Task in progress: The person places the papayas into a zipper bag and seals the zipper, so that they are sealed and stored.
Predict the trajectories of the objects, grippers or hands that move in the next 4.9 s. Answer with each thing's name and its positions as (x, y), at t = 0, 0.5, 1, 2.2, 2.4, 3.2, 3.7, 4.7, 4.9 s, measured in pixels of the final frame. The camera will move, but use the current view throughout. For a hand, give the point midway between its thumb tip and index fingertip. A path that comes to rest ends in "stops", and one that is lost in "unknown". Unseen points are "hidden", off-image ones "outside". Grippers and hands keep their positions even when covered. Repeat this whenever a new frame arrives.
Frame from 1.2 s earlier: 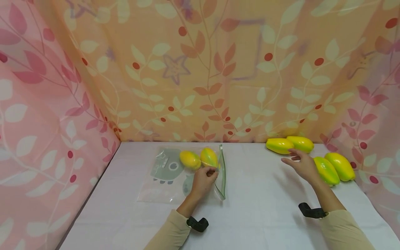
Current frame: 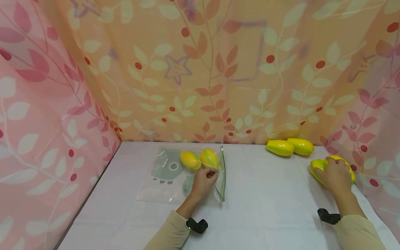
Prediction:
yellow-green papaya: (322, 172) (321, 172) (321, 172) (302, 170) (299, 169) (282, 165) (273, 164) (255, 163) (251, 163)
right hand: (322, 166) (322, 169) (322, 171) (303, 166) (299, 165) (282, 160) (273, 159) (254, 159) (250, 159)

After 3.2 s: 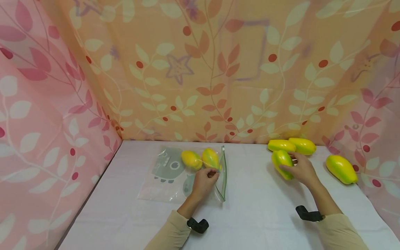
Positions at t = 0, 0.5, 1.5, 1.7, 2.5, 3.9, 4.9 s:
yellow papaya: (191, 160) (191, 160) (191, 160) (191, 160) (191, 160) (184, 160) (179, 160)
yellow papaya: (211, 158) (211, 158) (211, 158) (211, 158) (211, 158) (204, 159) (198, 159)
yellow-green papaya: (283, 165) (274, 164) (256, 163) (252, 163) (235, 168) (224, 169) (215, 159)
right hand: (284, 160) (275, 159) (255, 158) (252, 158) (234, 163) (227, 168) (223, 163)

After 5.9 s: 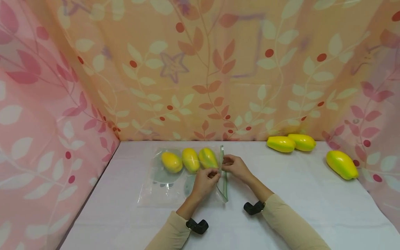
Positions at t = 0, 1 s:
right hand: (221, 163) (266, 142)

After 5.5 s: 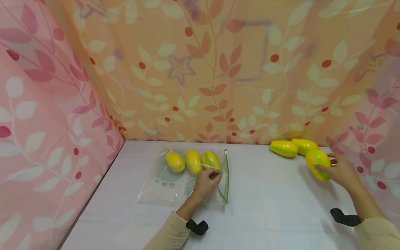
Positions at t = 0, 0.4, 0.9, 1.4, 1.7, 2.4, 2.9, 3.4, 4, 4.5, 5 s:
yellow papaya: (175, 162) (175, 162) (175, 162) (175, 162) (175, 162) (175, 162) (175, 162) (175, 162) (169, 163) (168, 163) (164, 165)
yellow papaya: (193, 162) (193, 162) (193, 162) (193, 162) (193, 162) (193, 162) (193, 162) (193, 162) (188, 162) (187, 162) (182, 162)
yellow-green papaya: (211, 162) (211, 162) (211, 162) (211, 162) (211, 162) (211, 162) (211, 162) (211, 162) (204, 161) (203, 161) (199, 160)
yellow papaya: (319, 165) (307, 162) (292, 162) (278, 162) (271, 163) (254, 165) (241, 168) (234, 172) (224, 169) (221, 169) (216, 163)
right hand: (322, 161) (312, 159) (294, 158) (279, 159) (271, 159) (254, 162) (241, 165) (231, 168) (225, 167) (226, 170) (223, 166)

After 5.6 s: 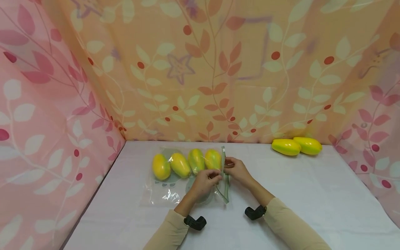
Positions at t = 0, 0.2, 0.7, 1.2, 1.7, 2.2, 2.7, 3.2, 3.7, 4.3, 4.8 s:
right hand: (222, 164) (229, 161) (250, 154) (267, 148) (277, 144) (286, 141) (292, 143) (288, 145) (289, 147) (287, 149) (290, 151)

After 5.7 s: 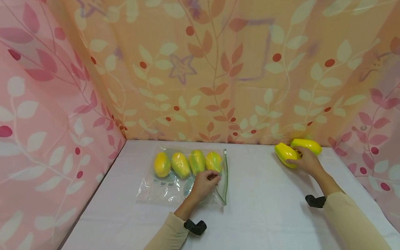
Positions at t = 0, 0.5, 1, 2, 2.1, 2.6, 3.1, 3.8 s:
yellow papaya: (288, 156) (285, 159) (278, 162) (266, 166) (264, 166) (255, 170) (245, 176) (232, 185)
right hand: (289, 155) (287, 158) (281, 161) (268, 166) (266, 166) (256, 170) (246, 177) (232, 186)

